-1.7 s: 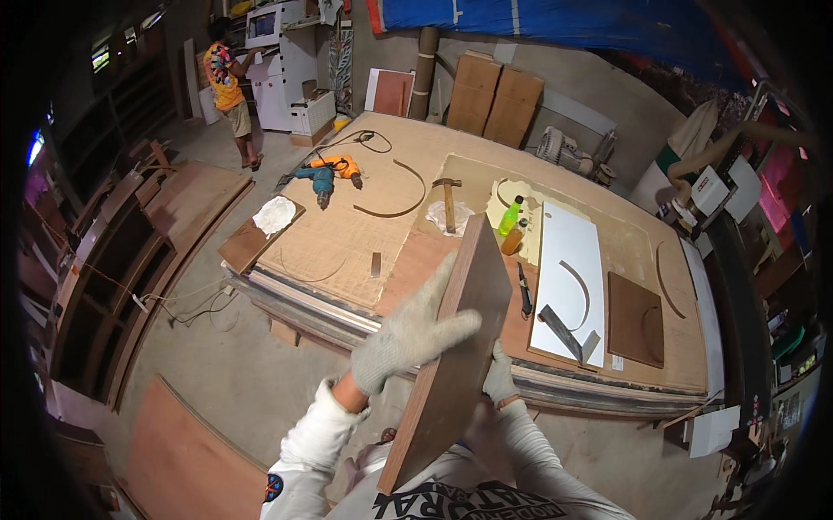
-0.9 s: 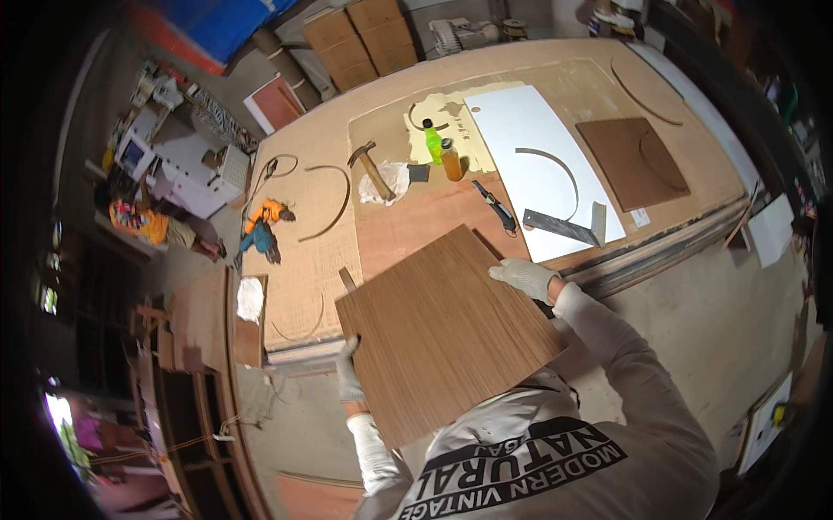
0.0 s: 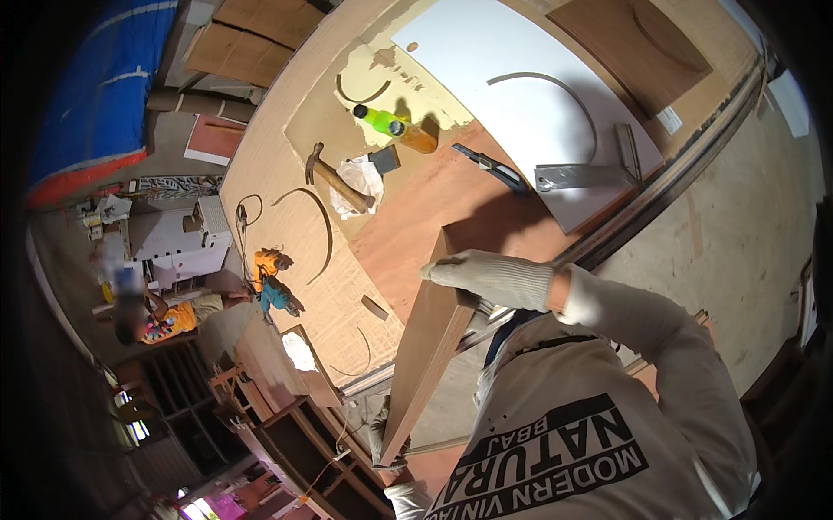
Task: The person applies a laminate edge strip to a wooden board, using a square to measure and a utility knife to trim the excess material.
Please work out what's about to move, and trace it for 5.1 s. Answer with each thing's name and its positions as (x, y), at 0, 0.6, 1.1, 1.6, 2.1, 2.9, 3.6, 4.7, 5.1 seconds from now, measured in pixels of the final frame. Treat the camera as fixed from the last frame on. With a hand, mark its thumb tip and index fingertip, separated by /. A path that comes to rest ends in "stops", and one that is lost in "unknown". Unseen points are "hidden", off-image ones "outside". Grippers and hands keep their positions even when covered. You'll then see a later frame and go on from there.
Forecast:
brown laminated wooden board: (423, 344) (374, 337) (430, 327) (433, 296) (434, 299) (422, 256) (419, 245) stops
black and blue utility knife: (493, 169) (493, 169) (493, 169) (484, 160) (491, 239) (480, 255) (464, 244) (472, 250) (464, 242)
left hand: (383, 409)/(391, 398) (335, 412)/(349, 409) (430, 370)/(412, 324) (426, 373)/(409, 318) (432, 374)/(411, 321) (441, 352)/(449, 281) (446, 338)/(431, 317) (463, 341)/(455, 322) (458, 343)/(451, 320)
right hand: (440, 281)/(434, 267) (366, 310)/(368, 268) (440, 341)/(418, 302) (493, 179)/(490, 156) (499, 251)/(484, 218) (489, 273)/(483, 242) (481, 263)/(466, 238) (497, 274)/(478, 245) (484, 267)/(469, 237)

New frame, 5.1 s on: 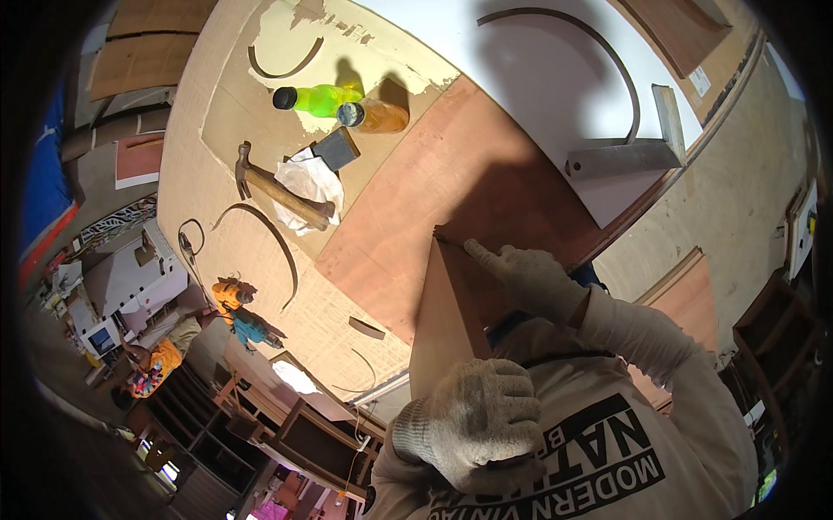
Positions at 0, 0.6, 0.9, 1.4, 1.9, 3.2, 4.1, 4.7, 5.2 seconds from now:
right hand: (503, 279)/(476, 241) (509, 275)/(483, 244) (516, 279)/(489, 245) (503, 275)/(477, 238) (511, 275)/(485, 241) (504, 274)/(478, 239) (500, 264)/(503, 259) (506, 262)/(509, 259) (499, 258)/(499, 255)

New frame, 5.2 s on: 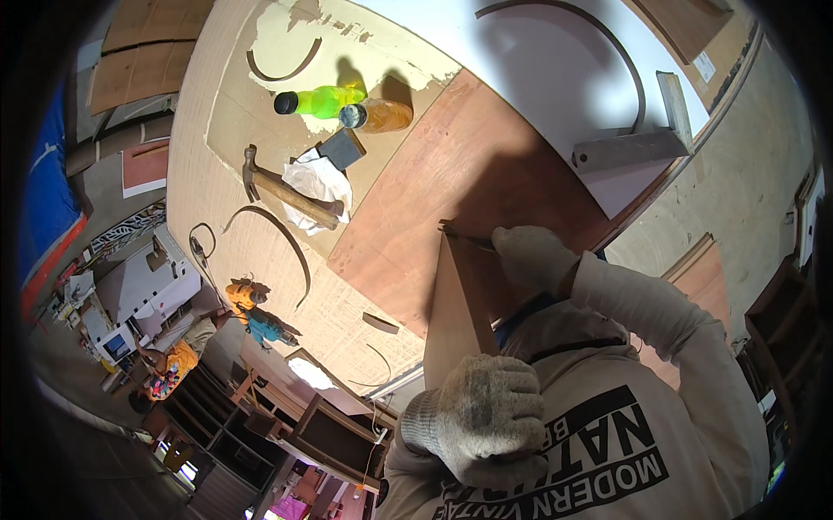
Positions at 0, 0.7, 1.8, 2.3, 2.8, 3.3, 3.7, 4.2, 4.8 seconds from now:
brown laminated wooden board: (458, 320) (463, 318) (458, 318) (460, 318) (449, 316) (456, 319) (425, 351) (414, 372) (417, 372)
black and blue utility knife: (485, 243) (508, 253) (489, 242) (488, 246) (489, 247) (504, 250) (506, 206) (472, 193) (475, 179)
left hand: (541, 466)/(524, 441) (533, 462)/(519, 442) (533, 465)/(508, 446) (534, 467)/(513, 445) (532, 463)/(515, 441) (529, 469)/(510, 447) (551, 457)/(527, 438) (555, 459)/(539, 428) (559, 450)/(538, 423)
right hand: (509, 251)/(509, 248) (518, 255)/(522, 250) (508, 253)/(509, 248) (507, 251)/(511, 249) (508, 248)/(510, 246) (521, 256)/(522, 253) (528, 206)/(526, 200) (489, 172)/(487, 170) (491, 154)/(492, 151)

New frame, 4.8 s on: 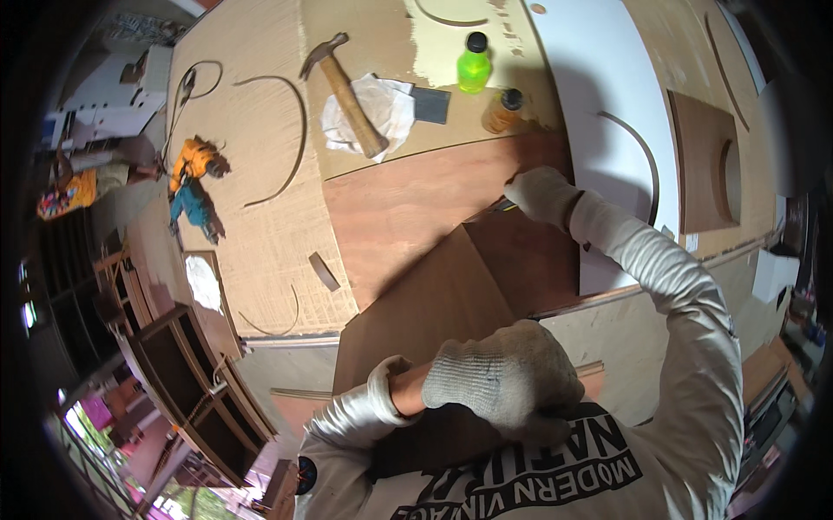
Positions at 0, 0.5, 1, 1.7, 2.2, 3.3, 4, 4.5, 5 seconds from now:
brown laminated wooden board: (429, 325) (392, 353) (408, 397) (374, 295) (361, 252) (230, 306) (230, 288) (224, 279) (238, 279)
black and blue utility knife: (504, 207) (488, 166) (508, 168) (522, 168) (532, 169) stops
left hand: (561, 428)/(539, 406) (562, 409)/(542, 394) (557, 385)/(541, 371) (409, 382)/(405, 308) (307, 404)/(295, 381) (234, 345)/(241, 339) (226, 320)/(236, 321) (223, 318)/(235, 316) (230, 325)/(239, 316)
right hand: (529, 199)/(529, 197) (501, 197)/(495, 173) (508, 240)/(506, 215) (486, 221)/(478, 175) (474, 224)/(460, 195) (224, 260)/(233, 253) (209, 226)/(210, 217) (289, 302)/(288, 296) (356, 316)/(347, 306)

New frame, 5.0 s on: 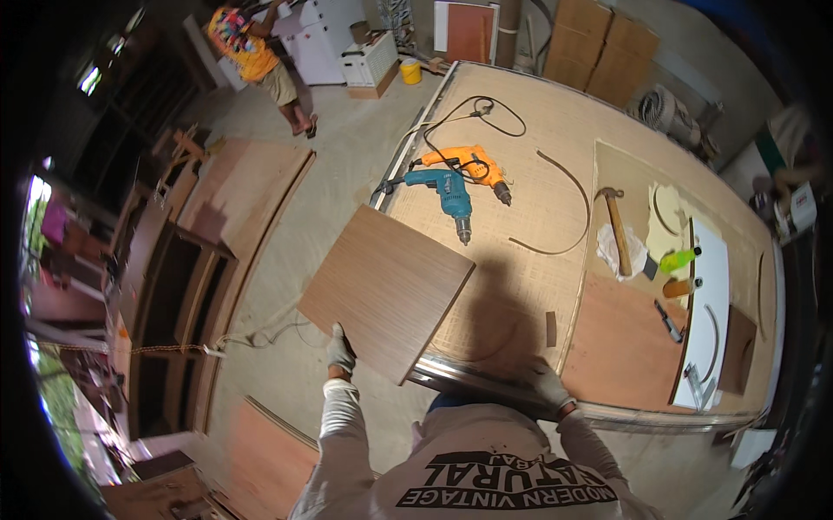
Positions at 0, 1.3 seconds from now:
brown laminated wooden board: (387, 291) (402, 303)
right hand: (527, 382)/(521, 371) (463, 213)/(477, 195)

